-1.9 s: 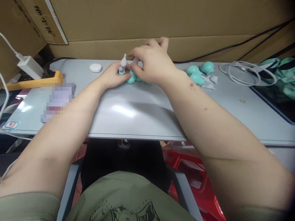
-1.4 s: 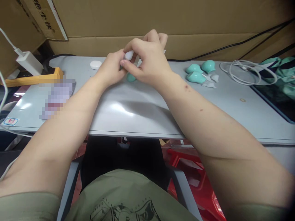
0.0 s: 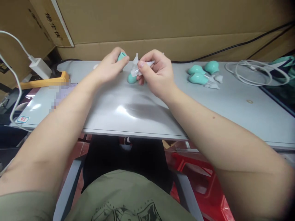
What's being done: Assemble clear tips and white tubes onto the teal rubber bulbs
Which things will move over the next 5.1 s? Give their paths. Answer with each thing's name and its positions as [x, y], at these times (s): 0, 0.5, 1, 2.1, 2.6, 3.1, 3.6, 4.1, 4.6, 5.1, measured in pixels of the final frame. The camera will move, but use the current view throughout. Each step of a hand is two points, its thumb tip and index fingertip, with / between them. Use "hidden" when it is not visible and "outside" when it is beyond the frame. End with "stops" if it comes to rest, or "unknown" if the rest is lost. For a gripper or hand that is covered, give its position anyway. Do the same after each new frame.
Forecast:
teal rubber bulb: [122, 58] [121, 74] [119, 80] stops
white tapered nozzle tip: [147, 64] [134, 77] [134, 79] [131, 82] [137, 73] [134, 76] [127, 87] [121, 96] stops
clear plastic connector: [135, 72] [126, 84] [126, 87] [123, 89] [126, 78] [120, 73] [113, 68] [123, 80] [124, 80] [125, 82]
left hand: [126, 60]/[123, 60] [124, 77]/[123, 75] [122, 67]/[116, 51] [74, 105]/[34, 79] [131, 86]/[131, 81] [129, 81]/[120, 85] [121, 72]/[120, 63] [125, 79]/[122, 73] [127, 82]/[123, 76] [128, 83]/[125, 79]
right hand: [130, 62]/[138, 65] [123, 80]/[129, 79] [122, 81]/[128, 81] [121, 84]/[124, 84] [124, 77]/[132, 75] [127, 77]/[131, 77] [121, 95]/[120, 93] [123, 91]/[123, 90] [126, 80]/[130, 81] [128, 81]/[130, 82]

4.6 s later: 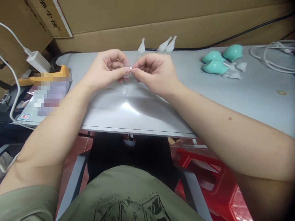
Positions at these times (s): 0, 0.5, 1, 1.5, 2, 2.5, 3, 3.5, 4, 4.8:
clear plastic connector: [128, 72] [128, 74] [128, 74] [128, 74] [128, 75] [128, 76] [128, 75] [127, 74] [122, 80] [120, 81]
left hand: [131, 74]/[126, 67] [132, 76]/[128, 71] [133, 75]/[128, 71] [133, 76]/[128, 71] [134, 76]/[127, 71] [134, 74]/[127, 72] [132, 73]/[126, 71] [133, 74]/[127, 70] [125, 80]/[122, 79] [121, 84]/[118, 79]
right hand: [130, 72]/[134, 73] [132, 74]/[134, 75] [133, 72]/[135, 74] [132, 76]/[135, 72] [132, 74]/[136, 74] [131, 72]/[134, 75] [128, 74]/[133, 74] [131, 69]/[136, 73] [134, 82]/[134, 82] [127, 93]/[127, 89]

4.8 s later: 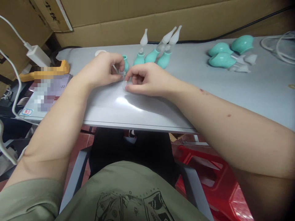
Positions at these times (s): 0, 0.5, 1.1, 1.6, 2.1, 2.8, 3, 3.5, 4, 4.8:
white tapered nozzle tip: [125, 85] [134, 72] [134, 56] [134, 57] [137, 48] [137, 50] [136, 49] [136, 49] [126, 64] [122, 79]
left hand: [122, 78]/[119, 74] [127, 67]/[120, 62] [142, 65]/[141, 57] [144, 66]/[144, 58] [139, 57]/[140, 44] [144, 53]/[141, 48] [149, 61]/[144, 55] [137, 54]/[137, 49] [145, 81]/[143, 73] [125, 86]/[121, 82]
right hand: [128, 88]/[128, 84] [131, 77]/[135, 72] [132, 64]/[140, 54] [131, 64]/[141, 56] [134, 56]/[137, 50] [134, 53]/[143, 49] [133, 52]/[136, 45] [134, 52]/[143, 51] [134, 82]/[132, 79] [131, 85]/[127, 84]

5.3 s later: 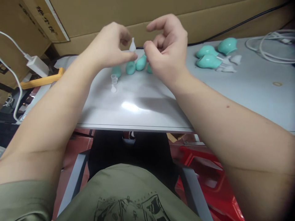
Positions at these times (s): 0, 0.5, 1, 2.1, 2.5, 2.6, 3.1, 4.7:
teal rubber bulb: [131, 68] [131, 65] [132, 54] [125, 38] [132, 63] [132, 65] [133, 72] [132, 72]
white tapered nozzle tip: [133, 45] [138, 48] [152, 39] [177, 27] [166, 37] [163, 39] [152, 49] [138, 56]
clear plastic connector: [132, 55] [136, 52] [141, 49] [168, 29] [148, 51] [146, 54] [138, 62] [123, 40]
left hand: [140, 58]/[132, 52] [132, 63]/[128, 62] [136, 57]/[136, 48] [165, 66]/[152, 57] [139, 66]/[138, 58] [136, 68]/[136, 61] [133, 67]/[134, 65] [131, 45]/[127, 56]
right hand: [149, 43]/[147, 33] [129, 59]/[140, 38] [143, 40]/[147, 42] [165, 8]/[173, 30] [142, 40]/[151, 42] [142, 41]/[151, 45] [130, 48]/[142, 54] [119, 88]/[124, 81]

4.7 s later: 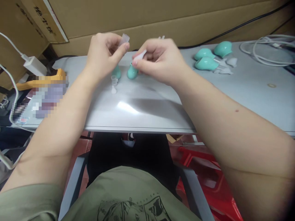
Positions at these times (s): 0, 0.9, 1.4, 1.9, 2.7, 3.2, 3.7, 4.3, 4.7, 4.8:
white tapered nozzle tip: [140, 57] [135, 89] stops
clear plastic connector: [124, 41] [133, 66] [133, 65] stops
left hand: [132, 47]/[127, 57] [137, 62]/[135, 68] [138, 61]/[135, 65] [147, 84]/[169, 47] [169, 131]/[178, 96] [152, 152]/[156, 118] [142, 56]/[136, 60] [142, 53]/[134, 61] [140, 57]/[133, 62] [140, 58]/[134, 62]
right hand: [120, 89]/[125, 82] [137, 69]/[141, 63] [136, 66]/[141, 64] [135, 63]/[140, 64] [136, 66]/[142, 62] [134, 62]/[142, 60] [137, 57]/[142, 59] [138, 62]/[142, 62] stops

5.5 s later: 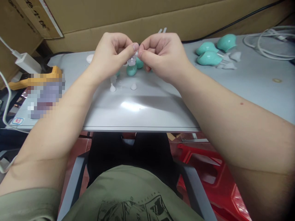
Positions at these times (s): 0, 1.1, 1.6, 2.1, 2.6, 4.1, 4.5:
left hand: [137, 51]/[130, 57] [151, 50]/[132, 58] [151, 87]/[145, 77] [156, 82]/[156, 76] [155, 45]/[131, 55] [138, 62]/[134, 64] [138, 65]/[134, 67]
right hand: [137, 54]/[139, 58] [139, 54]/[144, 56] [137, 57]/[140, 59] [139, 58]/[141, 59] [143, 58]/[144, 58] [144, 61]/[141, 51] [145, 63]/[140, 55]

